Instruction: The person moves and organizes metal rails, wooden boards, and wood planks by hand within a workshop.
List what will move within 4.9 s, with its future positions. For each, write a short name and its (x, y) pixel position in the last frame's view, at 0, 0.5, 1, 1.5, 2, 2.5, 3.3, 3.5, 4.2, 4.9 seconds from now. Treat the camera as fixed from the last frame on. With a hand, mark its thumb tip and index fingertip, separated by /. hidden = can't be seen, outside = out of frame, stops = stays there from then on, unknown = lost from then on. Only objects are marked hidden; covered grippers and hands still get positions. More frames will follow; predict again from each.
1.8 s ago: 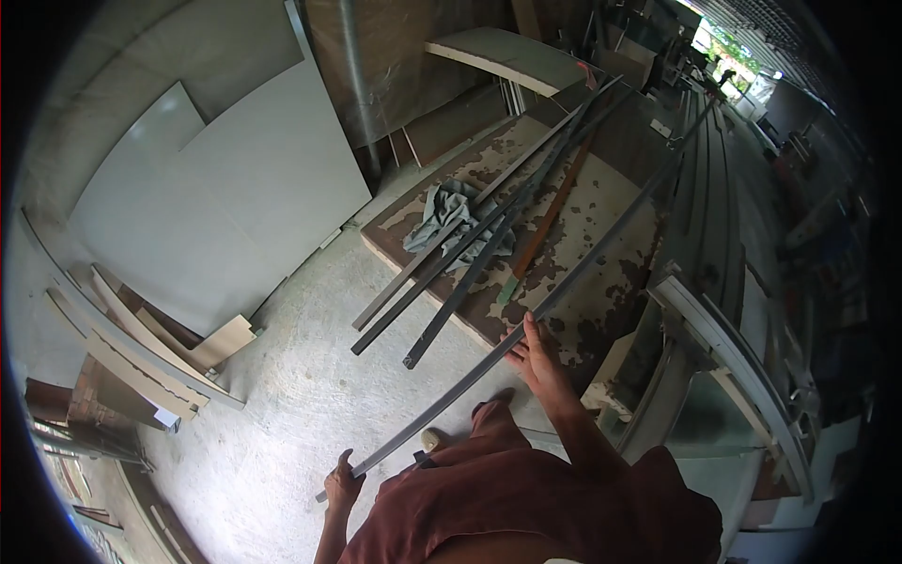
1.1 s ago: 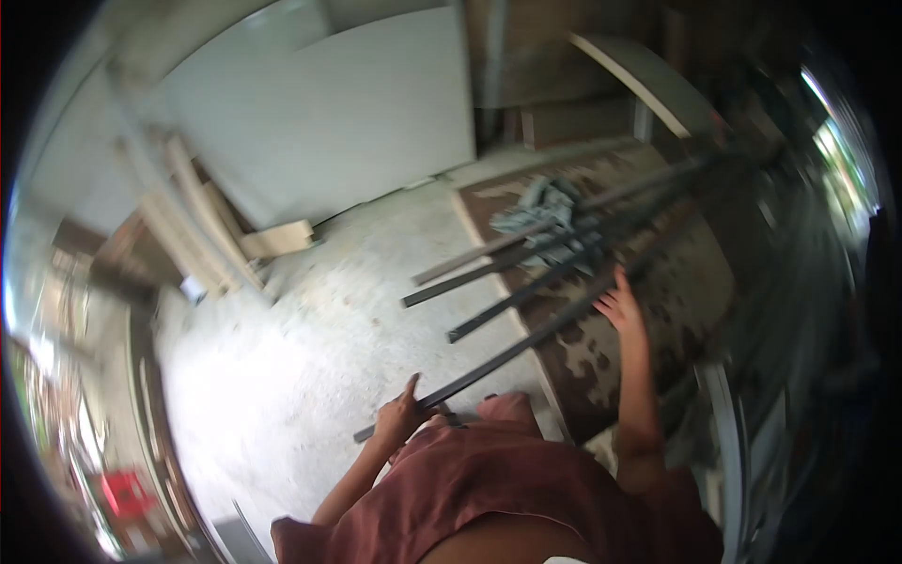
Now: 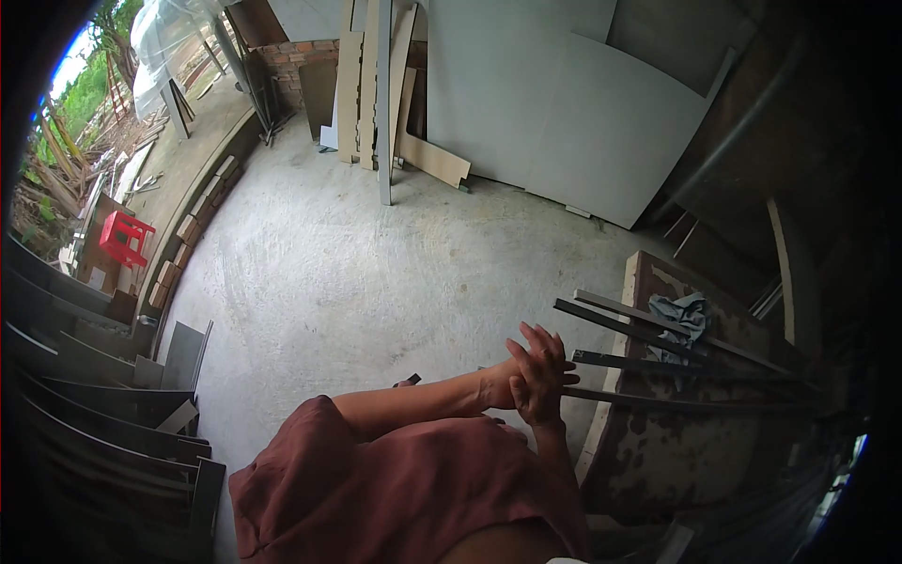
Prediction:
long grey laminated plank: (385, 85) (385, 85) (385, 85) (385, 85) (385, 85) (385, 85) (385, 85) outside outside (302, 54)
left hand: (551, 355)/(576, 368) (527, 394)/(557, 346) (425, 280)/(454, 288) (367, 363)/(349, 364) (289, 282)/(279, 283) (286, 279)/(284, 284) (308, 151)/(306, 157) (297, 120)/(295, 128) (335, 52)/(349, 43) (278, 107)/(284, 114)
right hand: (519, 375)/(522, 337) (575, 325)/(530, 301) (446, 345)/(443, 296) (475, 325)/(477, 308) (377, 260)/(389, 252) (400, 250)/(407, 259) (364, 50)/(378, 56) (371, 18)/(390, 23) (350, 34)/(359, 37) (268, 70)/(274, 84)

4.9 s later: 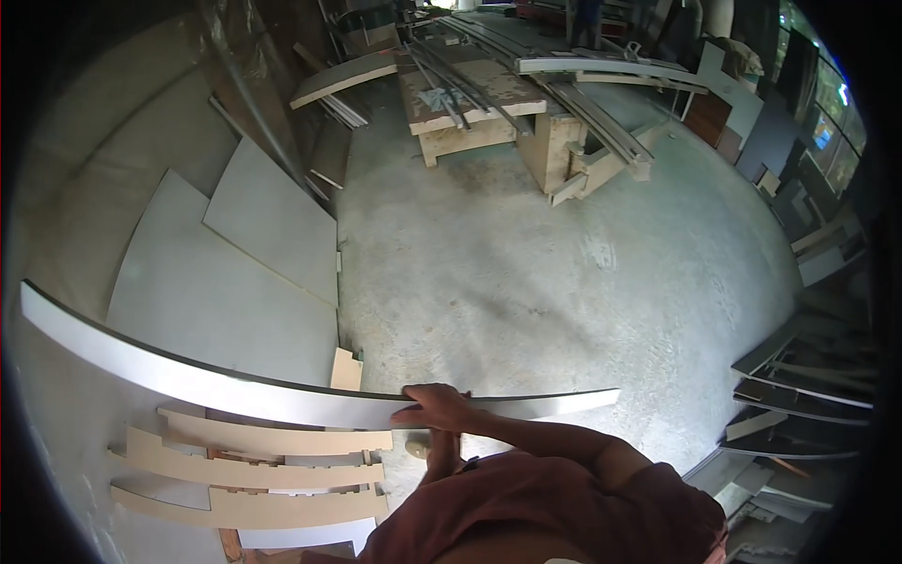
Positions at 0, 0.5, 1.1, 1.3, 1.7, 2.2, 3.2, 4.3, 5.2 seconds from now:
long grey laminated plank: (324, 409) (466, 321) (554, 181) (554, 175) (571, 137) (570, 113) (546, 99) (564, 103) (561, 105)
left hand: (433, 413)/(438, 404) (503, 323)/(535, 320) (582, 160)/(600, 176) (587, 147)/(601, 163) (599, 106)/(602, 121) (574, 88)/(578, 98) (539, 82)/(545, 91) (572, 96)/(572, 115) (564, 102)/(576, 111)
right hand: (393, 418)/(411, 404) (672, 406)/(678, 369) (685, 370)/(685, 363) (670, 376)/(672, 376) (672, 289)/(674, 294) (661, 238)/(669, 246) (609, 173)/(625, 181) (601, 137)/(618, 139) (599, 138)/(614, 143)

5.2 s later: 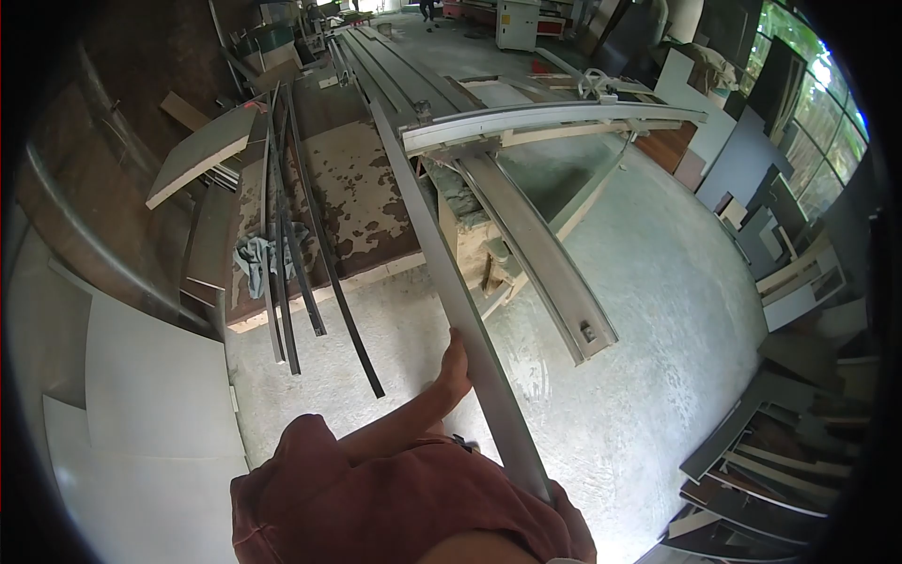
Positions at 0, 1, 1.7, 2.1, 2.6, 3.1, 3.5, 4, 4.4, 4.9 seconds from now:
long grey laminated plank: (454, 293) (457, 308) (447, 285) (440, 272) (438, 263) (423, 241) (423, 242) (433, 242) (434, 241) (430, 232)
left hand: (452, 327)/(478, 333) (473, 332)/(492, 325) (457, 319)/(478, 324) (442, 312)/(474, 315) (424, 292)/(457, 299) (422, 288)/(451, 293) (435, 287)/(456, 296) (439, 282)/(459, 291) (432, 263)/(450, 273) (427, 238)/(443, 254)
right hand: (507, 467)/(539, 450) (510, 492)/(534, 477) (511, 476)/(532, 459) (489, 442)/(506, 407) (479, 395)/(480, 373) (464, 340)/(453, 350) (463, 316)/(444, 327) (562, 456)/(562, 446) (540, 470)/(550, 448) (493, 425)/(532, 385)

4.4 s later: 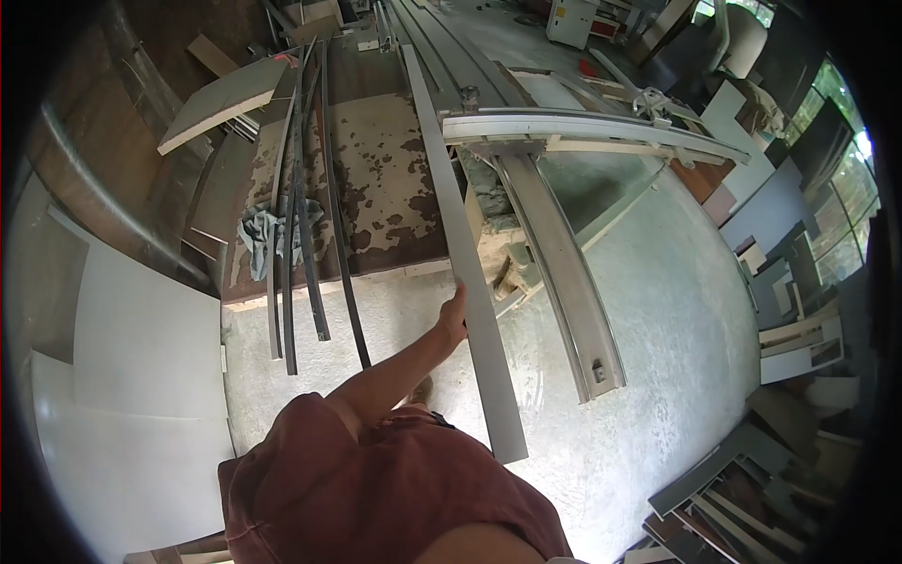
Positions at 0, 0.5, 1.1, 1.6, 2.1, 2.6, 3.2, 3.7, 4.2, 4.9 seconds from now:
long thin dark strip: (340, 243) (340, 243) (340, 243) (341, 250) (309, 247) (291, 239) stops
long grey laminated plank: (464, 254) (461, 241) (459, 232) (461, 233) (458, 219) (448, 203) (439, 177) (443, 156) (444, 151) (441, 129)
left hand: (458, 279)/(475, 291) (457, 249)/(469, 266) (451, 252)/(465, 265) (399, 289)/(404, 304) (348, 299)/(352, 311) (393, 268)/(399, 283) (415, 247)/(420, 261) (437, 260)/(441, 272) (446, 259)/(452, 270) (452, 212)/(458, 224)
right hand: (528, 509)/(541, 486) (493, 463)/(540, 430) (483, 430)/(520, 406) (486, 430)/(523, 403) (479, 397)/(513, 371) (471, 369)/(504, 341) (460, 330)/(491, 301) (457, 292)/(485, 268) (453, 273)/(479, 253) (445, 240)/(471, 227)

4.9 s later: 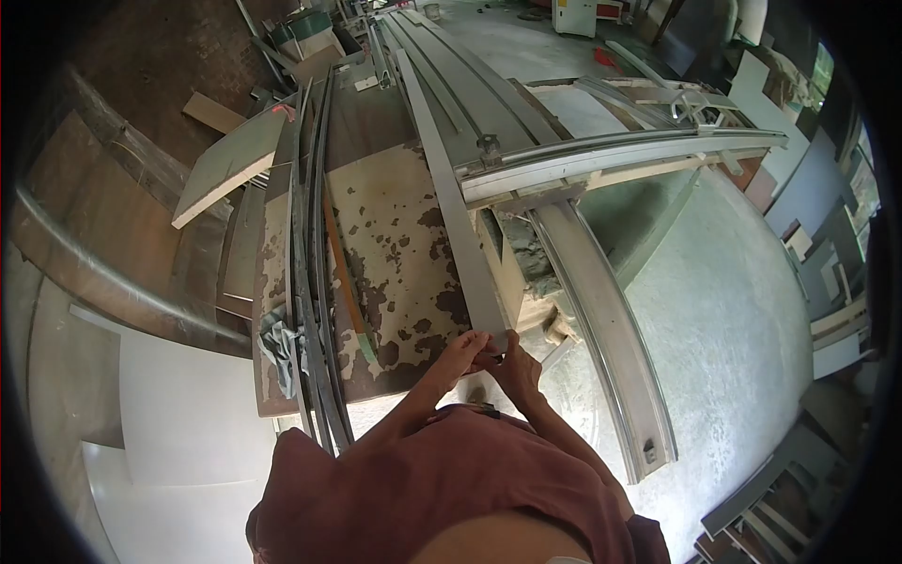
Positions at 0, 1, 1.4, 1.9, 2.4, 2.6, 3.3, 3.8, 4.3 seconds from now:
long grey laminated plank: (458, 219) (445, 192) (439, 188) (439, 188) (430, 160) (426, 160) (424, 152) (420, 144) (405, 114)
left hand: (484, 334)/(492, 340) (461, 308)/(471, 315) (455, 297)/(464, 304) (449, 262)/(457, 271) (443, 231)/(454, 239) (442, 223)/(451, 232) (436, 201)/(443, 209) (427, 180)/(436, 190) (400, 151)/(417, 165)
right hand: (479, 361)/(509, 337) (472, 318)/(495, 293) (464, 314)/(493, 279) (465, 307)/(490, 271) (453, 273)/(480, 241) (451, 265)/(476, 232) (444, 238)/(464, 208) (430, 217)/(461, 193) (417, 181)/(442, 162)

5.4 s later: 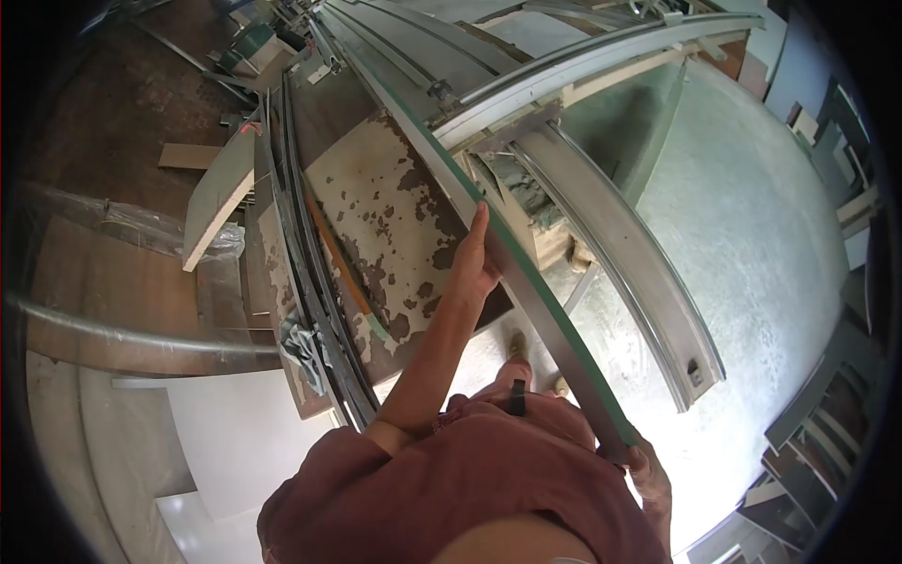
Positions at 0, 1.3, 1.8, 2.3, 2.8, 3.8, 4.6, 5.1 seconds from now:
long grey laminated plank: (486, 226) (491, 424) (537, 458) (561, 470) (548, 441) (510, 400) (361, 355) (318, 323)
left hand: (483, 204)/(502, 213) (517, 460)/(523, 455) (573, 506)/(576, 494) (599, 522)/(600, 513) (580, 479)/(582, 468) (561, 472)/(585, 473) (412, 472)/(430, 445) (380, 486)/(393, 459)
right hand: (638, 450)/(609, 423) outside outside outside outside/(632, 562) (638, 555)/(646, 547) (472, 474)/(493, 450) (388, 426)/(409, 397)

